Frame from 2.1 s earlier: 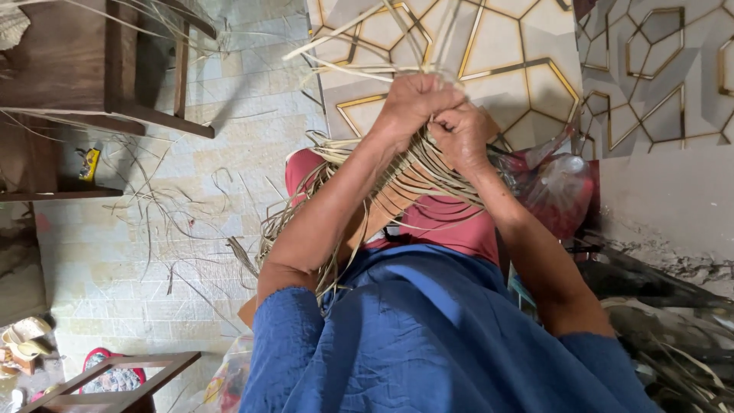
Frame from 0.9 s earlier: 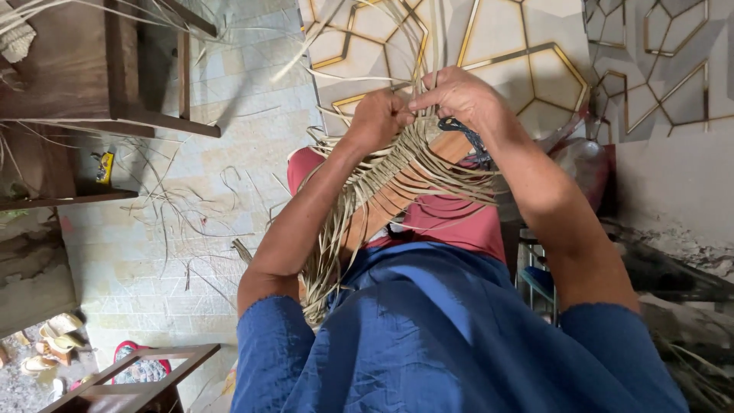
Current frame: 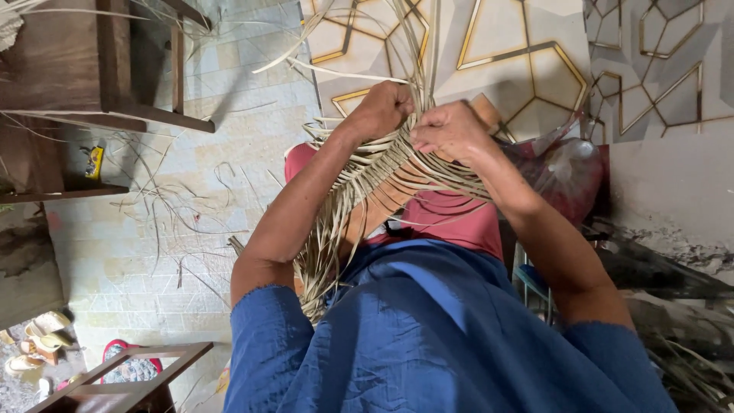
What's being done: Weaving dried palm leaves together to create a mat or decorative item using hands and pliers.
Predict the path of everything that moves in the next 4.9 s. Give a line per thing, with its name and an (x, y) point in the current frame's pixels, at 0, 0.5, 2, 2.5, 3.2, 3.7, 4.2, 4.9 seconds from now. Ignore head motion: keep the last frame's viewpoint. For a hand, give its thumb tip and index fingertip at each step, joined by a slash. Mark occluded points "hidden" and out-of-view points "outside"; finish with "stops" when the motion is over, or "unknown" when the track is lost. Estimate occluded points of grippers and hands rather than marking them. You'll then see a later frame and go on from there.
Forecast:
left hand: (410, 109)/(412, 114) (417, 113)/(415, 113) (417, 111)/(416, 115) (417, 107)/(413, 111) (416, 112)/(407, 115) (413, 111)/(403, 114) (417, 106)/(416, 117) (424, 102)/(405, 114)
right hand: (412, 133)/(413, 138) (412, 127)/(419, 131) (426, 105)/(429, 106) (432, 127)/(428, 129) (443, 94)/(430, 85) (422, 90)/(424, 85) (430, 90)/(434, 99) unknown

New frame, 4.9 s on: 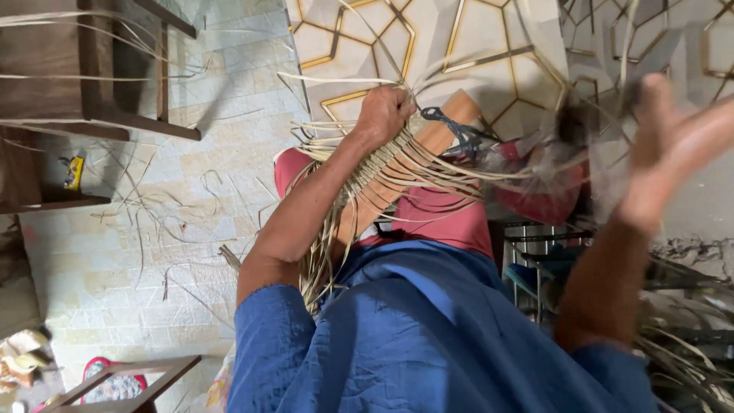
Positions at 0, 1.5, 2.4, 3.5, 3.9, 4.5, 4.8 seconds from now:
left hand: (416, 105)/(398, 117) (431, 112)/(416, 112) (435, 92)/(425, 100) (416, 104)/(417, 104) (415, 102)/(417, 105) (422, 128)/(416, 136) (413, 125)/(412, 126)

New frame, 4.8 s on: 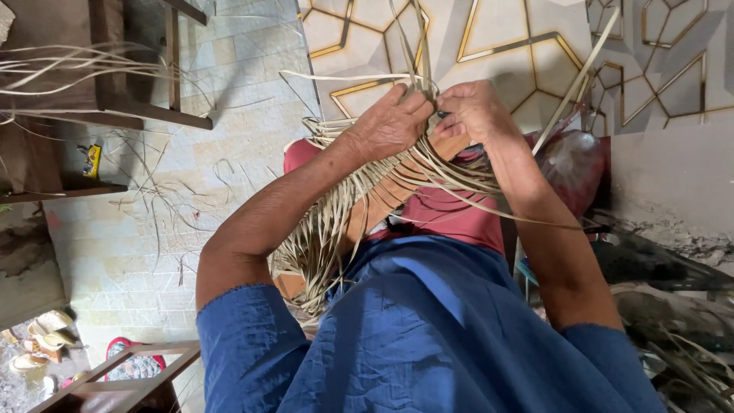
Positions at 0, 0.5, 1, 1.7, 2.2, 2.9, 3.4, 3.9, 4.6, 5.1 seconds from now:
left hand: (420, 118)/(419, 119) (292, 71)/(297, 70) (422, 88)/(401, 112) (425, 105)/(420, 105) (424, 105)/(420, 108) (422, 99)/(409, 104) (412, 104)/(407, 108) (412, 100)/(404, 101) (416, 102)/(410, 111) (419, 102)/(416, 110)
right hand: (434, 103)/(436, 100) (429, 96)/(432, 104) (431, 99)/(432, 101) (434, 118)/(430, 122) (434, 127)/(430, 118) (587, 48)/outside (432, 75)/(429, 75) (416, 80)/(421, 87) (425, 96)/(439, 113) (421, 118)/(426, 120)

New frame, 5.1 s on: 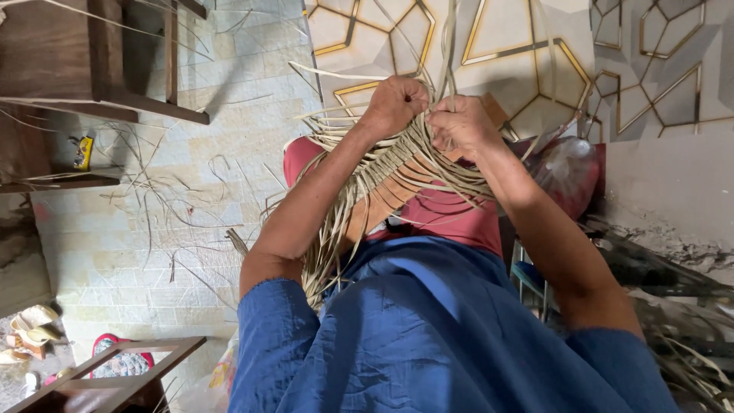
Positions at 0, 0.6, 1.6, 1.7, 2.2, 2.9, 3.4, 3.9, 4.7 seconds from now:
left hand: (423, 104)/(421, 111) (414, 107)/(407, 106) (430, 101)/(428, 106) (431, 106)/(428, 107) (432, 108)/(427, 102) (416, 28)/(415, 39) (432, 88)/(430, 110) (451, 80)/(440, 102) (448, 63)/(453, 70)
right hand: (426, 120)/(430, 122) (439, 82)/(437, 81) (425, 113)/(434, 123) (427, 110)/(437, 118) (473, 91)/(468, 75) (429, 110)/(438, 96) (429, 112)/(441, 94) (429, 112)/(441, 94) (431, 108)/(438, 104)

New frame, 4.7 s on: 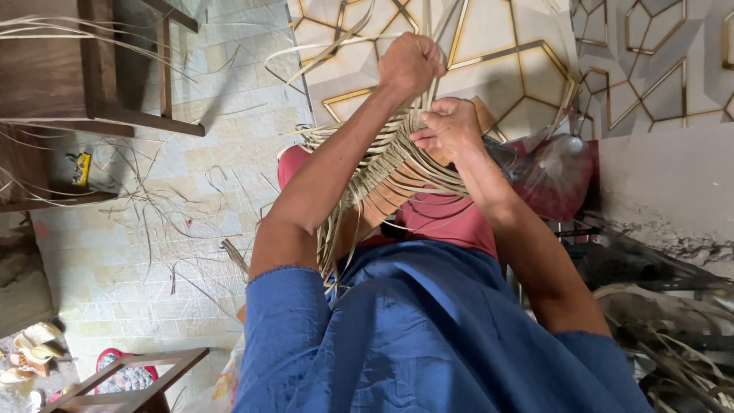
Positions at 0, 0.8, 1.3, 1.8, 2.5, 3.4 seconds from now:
left hand: (433, 67)/(438, 74) (413, 97)/(417, 103) (429, 89)/(422, 96) (414, 122)/(408, 122) (408, 115)/(406, 114) (337, 81)/(338, 90)

